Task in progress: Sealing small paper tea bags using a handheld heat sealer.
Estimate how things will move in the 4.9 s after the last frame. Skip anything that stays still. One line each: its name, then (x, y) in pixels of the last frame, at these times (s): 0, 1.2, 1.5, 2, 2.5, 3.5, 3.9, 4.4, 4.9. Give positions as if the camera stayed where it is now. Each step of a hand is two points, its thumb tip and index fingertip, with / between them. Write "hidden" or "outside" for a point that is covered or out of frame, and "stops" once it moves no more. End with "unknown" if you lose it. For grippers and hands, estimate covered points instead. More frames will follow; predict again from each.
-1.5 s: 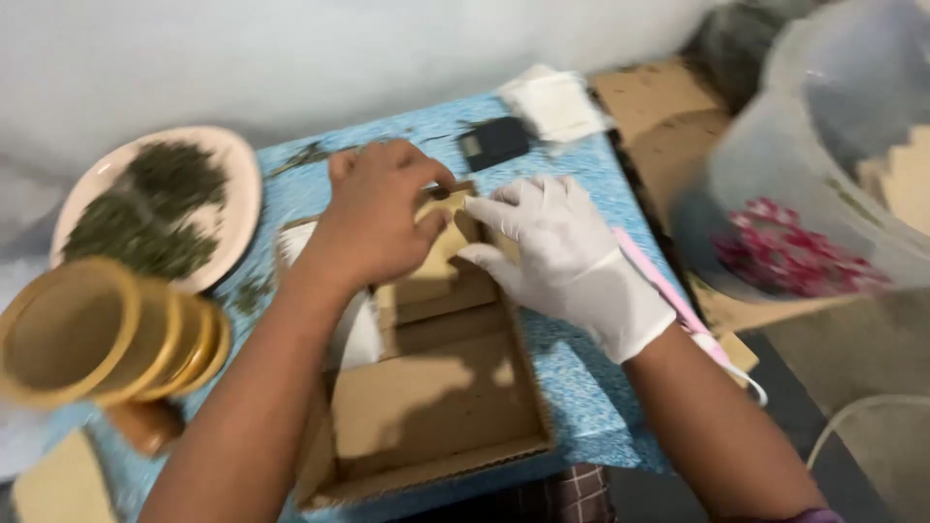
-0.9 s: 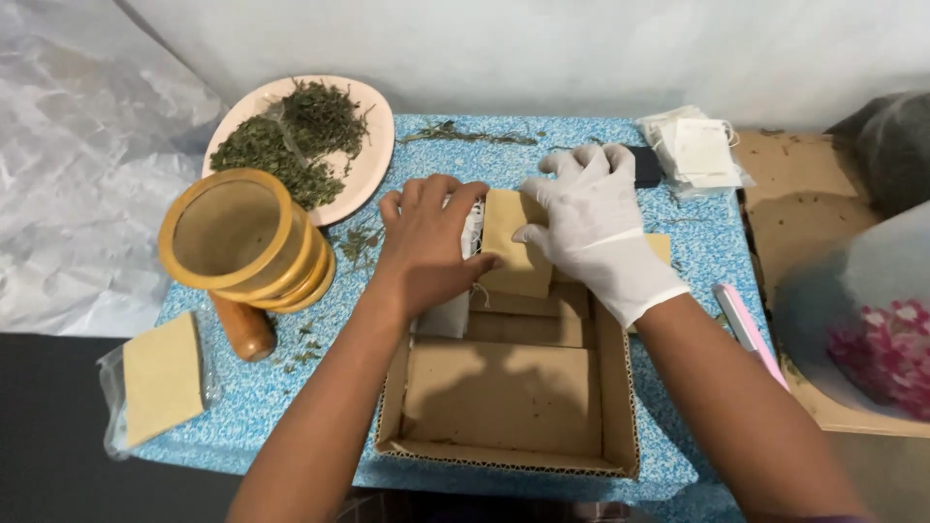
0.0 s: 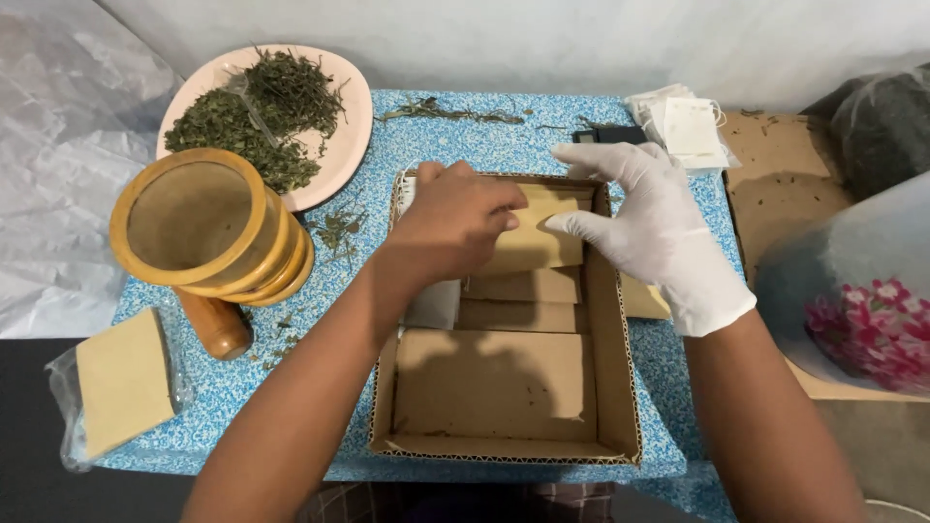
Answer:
white paper tea bag: hidden hidden hidden (445, 276) (443, 277) (530, 257) stops
left hand: (515, 219)/(511, 222) (476, 240)/(474, 208) (484, 242)/(485, 209) (439, 283)/(430, 250) (423, 263)/(421, 256) (504, 248)/(498, 235) (499, 237)/(490, 235) (501, 228)/(495, 221) (503, 235)/(500, 221)
right hand: (549, 229)/(557, 152) (537, 240)/(544, 220) (529, 250)/(535, 228) (492, 301)/(469, 273) (481, 317)/(455, 290) (567, 250)/(571, 249) (562, 246)/(569, 243) (563, 245)/(571, 236) (546, 255)/(555, 247)

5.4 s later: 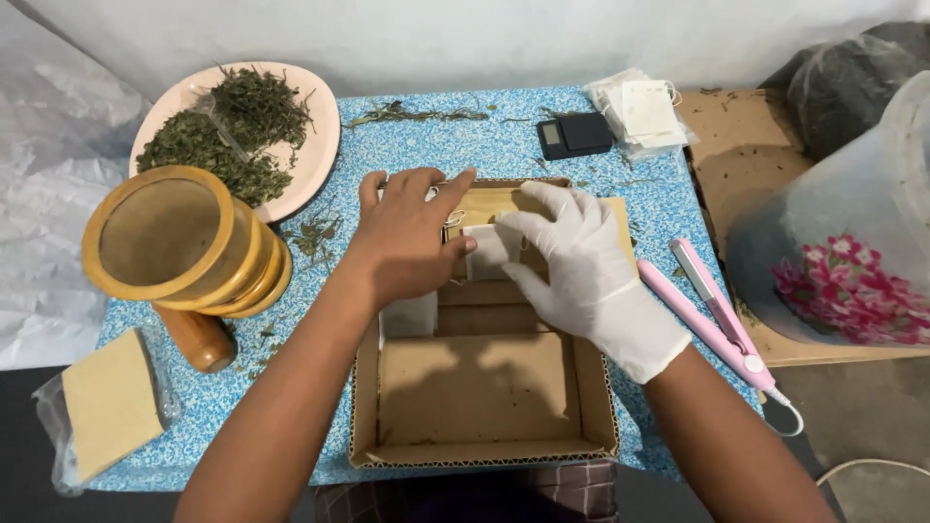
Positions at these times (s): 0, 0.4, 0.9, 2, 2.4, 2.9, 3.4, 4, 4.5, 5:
pink handheld heat sealer: (711, 320) (711, 320) (711, 320) (726, 292) (742, 311) (754, 268) (633, 188) (555, 224) (564, 237) (564, 244)
left hand: (468, 239)/(472, 176) (471, 246)/(474, 180) (470, 251)/(468, 226) (673, 275)/(693, 249) (687, 271)/(712, 274) (667, 244)/(713, 225) (551, 210)/(582, 110) (469, 252)/(458, 226) (457, 235)/(450, 236) (454, 255)/(449, 230)
right hand: (509, 268)/(505, 225) (509, 251)/(504, 213) (507, 244)/(504, 215) (685, 318)/(708, 264) (700, 331)/(721, 281) (686, 279)/(726, 227) (580, 214)/(596, 147) (547, 248)/(541, 192) (557, 256)/(547, 200) (540, 262)/(548, 224)

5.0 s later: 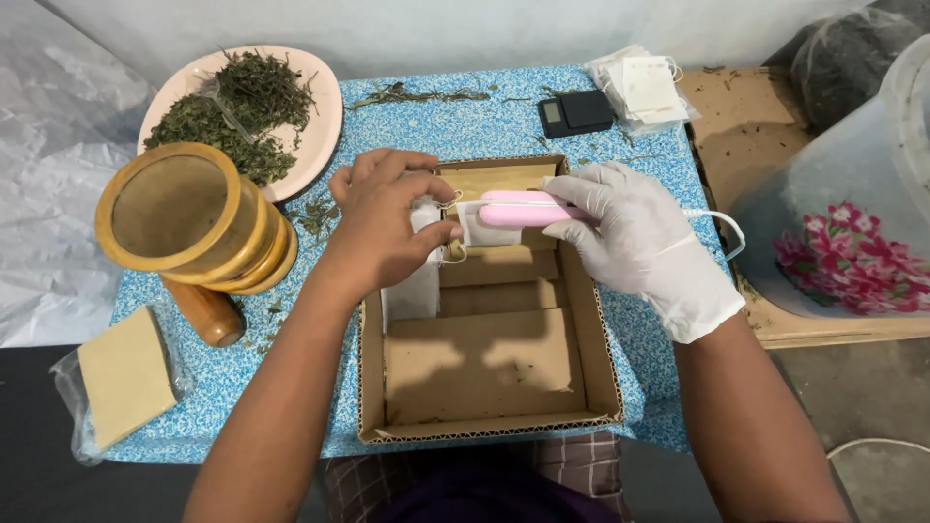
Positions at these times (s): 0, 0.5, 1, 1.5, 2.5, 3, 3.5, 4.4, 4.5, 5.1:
white paper tea bag: (488, 228) (486, 228) (484, 235) (479, 236) (480, 239) (478, 237) (479, 238) (470, 233) (471, 230) (479, 232)
pink handheld heat sealer: (561, 209) (556, 209) (539, 208) (532, 210) (532, 211) (530, 210) (527, 210) (513, 208) stops
left hand: (454, 229)/(449, 204) (455, 227)/(452, 224) (458, 223)/(451, 223) (453, 224)/(449, 226) (456, 223)/(450, 226) (457, 223)/(452, 225) (459, 223)/(449, 225) (473, 228)/(455, 209) (473, 225)/(455, 209) (483, 234)/(462, 190)
right hand: (539, 233)/(546, 196) (537, 230)/(543, 194) (524, 235)/(520, 183) (518, 236)/(512, 187) (519, 239)/(515, 190) (516, 237)/(513, 190) (515, 236)/(512, 193) (487, 229)/(500, 182) (489, 230)/(504, 185) (489, 239)/(509, 206)

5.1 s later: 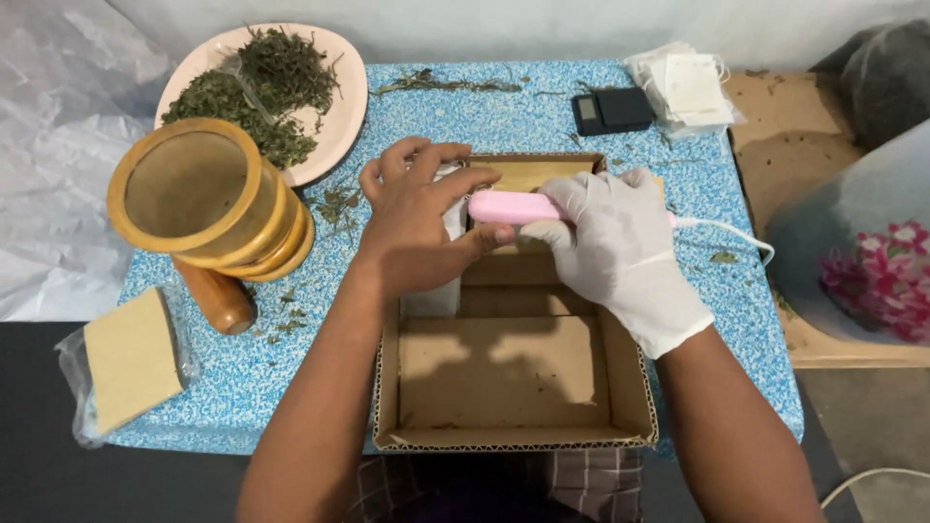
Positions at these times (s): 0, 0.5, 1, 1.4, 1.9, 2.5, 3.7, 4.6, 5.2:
left hand: (517, 233)/(493, 183) (534, 263)/(503, 159) (513, 231)/(494, 202) (514, 232)/(491, 194) (510, 231)/(485, 203) (501, 221)/(490, 208) (503, 218)/(492, 205) stops
right hand: (520, 238)/(543, 203) (520, 240)/(546, 201) (517, 247)/(545, 210) (515, 247)/(547, 209) (523, 237)/(548, 198) (515, 216)/(519, 197) (511, 212)/(518, 192) (515, 209)/(522, 198) (519, 223)/(517, 174)

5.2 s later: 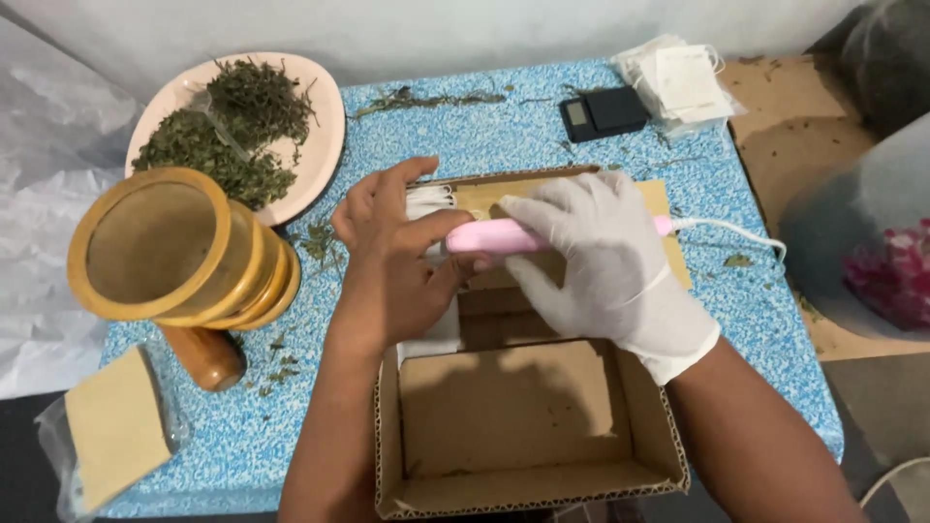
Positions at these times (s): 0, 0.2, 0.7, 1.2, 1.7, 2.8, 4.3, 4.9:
right hand: (512, 258)/(505, 207) (523, 236)/(536, 187) (515, 247)/(524, 206) (510, 252)/(534, 231) (511, 256)/(535, 230) (512, 258)/(526, 227) stops

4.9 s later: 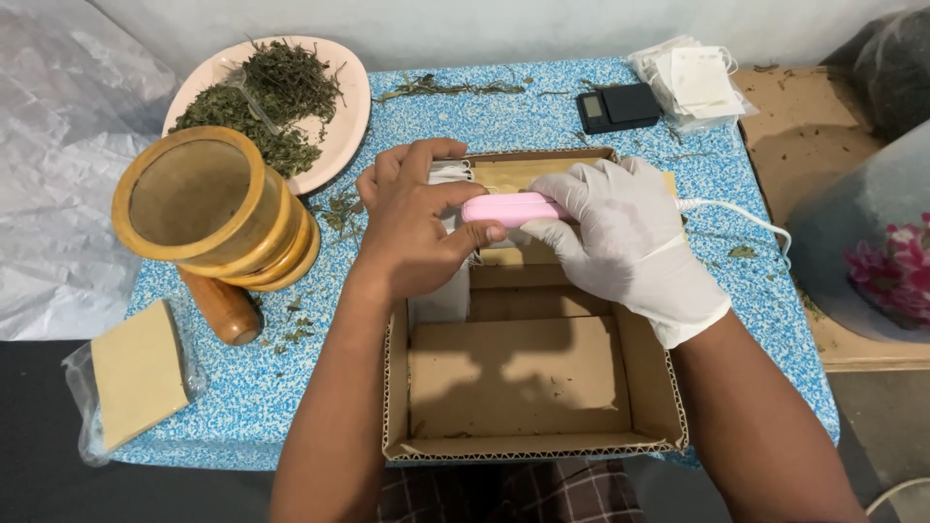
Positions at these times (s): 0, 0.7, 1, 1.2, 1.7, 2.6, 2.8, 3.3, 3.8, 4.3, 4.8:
right hand: (529, 223)/(539, 194) (527, 222)/(538, 193) (516, 233)/(528, 182) (528, 227)/(527, 181) (525, 224)/(530, 184) (526, 220)/(527, 177) (526, 219)/(527, 176) (531, 221)/(527, 179) (530, 221)/(529, 180) (532, 222)/(538, 200) (532, 224)/(538, 197)

